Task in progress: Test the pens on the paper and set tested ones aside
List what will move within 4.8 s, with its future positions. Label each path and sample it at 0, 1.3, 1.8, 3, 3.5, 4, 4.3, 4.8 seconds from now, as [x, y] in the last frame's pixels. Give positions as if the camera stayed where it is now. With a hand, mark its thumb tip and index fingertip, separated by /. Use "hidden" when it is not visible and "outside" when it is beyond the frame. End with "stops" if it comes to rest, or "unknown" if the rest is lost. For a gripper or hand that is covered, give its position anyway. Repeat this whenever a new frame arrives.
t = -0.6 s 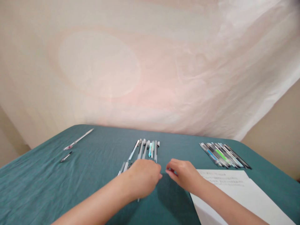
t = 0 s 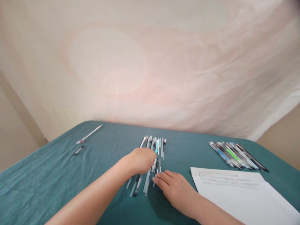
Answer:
clear retractable pen body: [156, 173] [172, 172] [167, 163] [169, 164] stops
black ink refill: hidden hidden [160, 136] [167, 152] stops
left hand: [154, 163]/[153, 164] [157, 182]/[158, 183] [160, 148]/[162, 150] [160, 156]/[164, 160] [154, 172]/[160, 167] [156, 174]/[158, 168] [155, 175]/[156, 174] [159, 176]/[161, 176]
right hand: [162, 186]/[154, 182] [178, 180]/[174, 174] [169, 169]/[167, 169] [169, 168]/[167, 167] stops

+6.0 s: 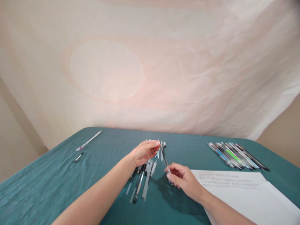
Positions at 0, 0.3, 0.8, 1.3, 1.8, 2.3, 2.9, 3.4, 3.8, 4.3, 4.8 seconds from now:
translucent pen grip section: [153, 169] [153, 169] [153, 169] [153, 169] [156, 163] [159, 158] [154, 136] [158, 139] [158, 139] [158, 141] [160, 145]
left hand: [160, 144]/[159, 145] [161, 145]/[161, 146] [164, 147]/[162, 149] [163, 151]/[164, 152] [157, 166]/[157, 165] [161, 154]/[162, 154] [156, 135]/[156, 133] [160, 138]/[160, 136] [161, 139]/[162, 137] [160, 139]/[161, 138] [163, 142]/[163, 143]
right hand: [168, 175]/[166, 173] [168, 175]/[166, 173] [168, 174]/[166, 172] [168, 173]/[166, 171] [168, 173]/[166, 171] [168, 173]/[166, 171] [168, 174]/[166, 173] [168, 174]/[166, 173] [168, 173]/[166, 173] [168, 172]/[167, 173] [170, 169]/[168, 171]

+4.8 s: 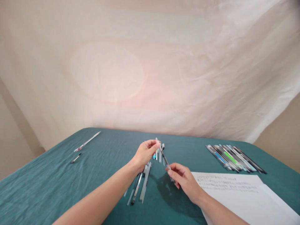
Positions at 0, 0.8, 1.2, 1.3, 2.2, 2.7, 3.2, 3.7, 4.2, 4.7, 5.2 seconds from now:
clear retractable pen body: [170, 170] [170, 167] [174, 166] [175, 166] [173, 163] [175, 166] stops
translucent pen grip section: [159, 147] [163, 152] [163, 151] [164, 152] [164, 153] [164, 154] [165, 154] [165, 155] stops
left hand: [162, 144]/[162, 144] [164, 147]/[164, 149] [165, 149]/[164, 149] [166, 150]/[165, 150] [162, 147]/[163, 150] [163, 149]/[164, 149] [163, 149]/[165, 149] [164, 150]/[166, 149] [164, 150]/[166, 149] [164, 150]/[166, 148] [165, 151]/[166, 151]
right hand: [168, 171]/[167, 172] [170, 167]/[169, 168] [171, 166]/[170, 162] [171, 165]/[171, 163] [172, 164]/[172, 165] [171, 165]/[172, 166] [172, 164]/[171, 168] [172, 163]/[171, 168] [171, 164]/[172, 168] [172, 163]/[168, 168] [172, 163]/[169, 170]

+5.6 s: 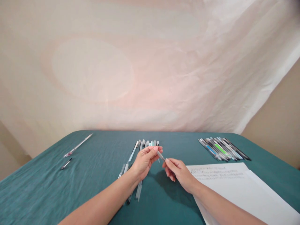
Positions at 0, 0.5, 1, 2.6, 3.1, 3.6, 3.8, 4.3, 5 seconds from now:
clear retractable pen body: [167, 163] [164, 163] [165, 166] [266, 181] [261, 182] [263, 186] [264, 187] [269, 179] [262, 174]
translucent pen grip section: [160, 154] [157, 151] [159, 155] [259, 165] [233, 170] [233, 174] [233, 175] [242, 175] [240, 177]
white paper sheet with scribbles: [229, 193] [229, 193] [229, 193] [227, 211] [222, 209] [218, 210] stops
left hand: [158, 149]/[159, 149] [152, 145]/[155, 145] [155, 149]/[158, 149] [180, 216]/[178, 218] outside outside/[203, 223] outside/[203, 222] outside/[208, 223] outside/[211, 223]
right hand: [167, 160]/[163, 168] [172, 174]/[163, 157] [168, 175]/[163, 163] [252, 176]/[249, 167] [237, 172]/[230, 167] unknown

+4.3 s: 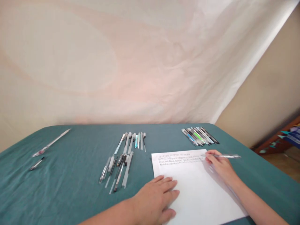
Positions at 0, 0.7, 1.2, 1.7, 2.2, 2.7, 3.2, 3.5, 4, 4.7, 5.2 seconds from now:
clear retractable pen body: [228, 156] [225, 153] [227, 153] [231, 157] [221, 161] [234, 161] [225, 153] [173, 168] [164, 166] [166, 153] [185, 137]
translucent pen grip section: [211, 156] [211, 157] [212, 157] hidden hidden hidden [227, 140] [169, 148] [159, 147] [162, 136] [180, 132]
white paper sheet with scribbles: [193, 186] [193, 186] [193, 186] [193, 186] [196, 182] [206, 178] [202, 170] [194, 165] stops
left hand: [177, 219]/[183, 195] [178, 214]/[186, 194] [178, 214]/[185, 195] [178, 215]/[185, 194] [175, 215]/[183, 192] [178, 200]/[184, 195] [177, 200]/[184, 187] [177, 198]/[184, 185] [172, 188]/[174, 184] [167, 183]/[170, 163] [163, 183]/[167, 164]
right hand: [208, 155]/[207, 156] [210, 155]/[211, 158] [210, 155]/[211, 159] [215, 151]/[211, 151] [215, 157]/[213, 153] [225, 158]/[227, 159] [218, 151]/[216, 146] [171, 165]/[165, 156] [160, 166]/[157, 160] [166, 146]/[163, 148] [184, 135]/[184, 133]

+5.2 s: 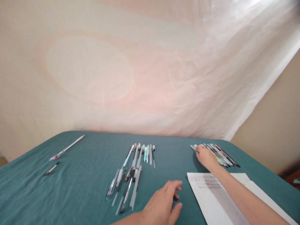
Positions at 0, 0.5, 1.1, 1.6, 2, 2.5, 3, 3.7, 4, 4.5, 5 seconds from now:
frosted pen barrel: [151, 154] [151, 154] [151, 151] [155, 155] [160, 159] [164, 171] [141, 146] [148, 154] [162, 167] [163, 171] [164, 172]
black ink refill: [154, 159] [154, 159] hidden hidden hidden [155, 169] [166, 166] [168, 167] hidden hidden hidden
small black pen tip: [154, 150] [154, 150] [154, 150] [154, 150] [154, 150] [154, 150] [154, 150] [154, 150] [154, 150] [154, 150] [161, 153]
left hand: [178, 210]/[183, 186] [175, 198]/[176, 178] [163, 176]/[165, 172] [165, 175]/[168, 176] [165, 172]/[166, 175] [165, 169]/[166, 172] [140, 143]/[141, 146] [148, 151]/[148, 154] [162, 165]/[163, 168] [162, 169]/[163, 172] [162, 170]/[163, 172]
right hand: [198, 152]/[197, 150] [185, 150]/[184, 150] [152, 157]/[153, 155] [157, 162]/[157, 156] [165, 171]/[165, 170] [169, 185]/[167, 186] [178, 180]/[176, 180] [180, 175]/[179, 178] [179, 172]/[175, 164] [165, 155]/[164, 150] [163, 154]/[163, 154]

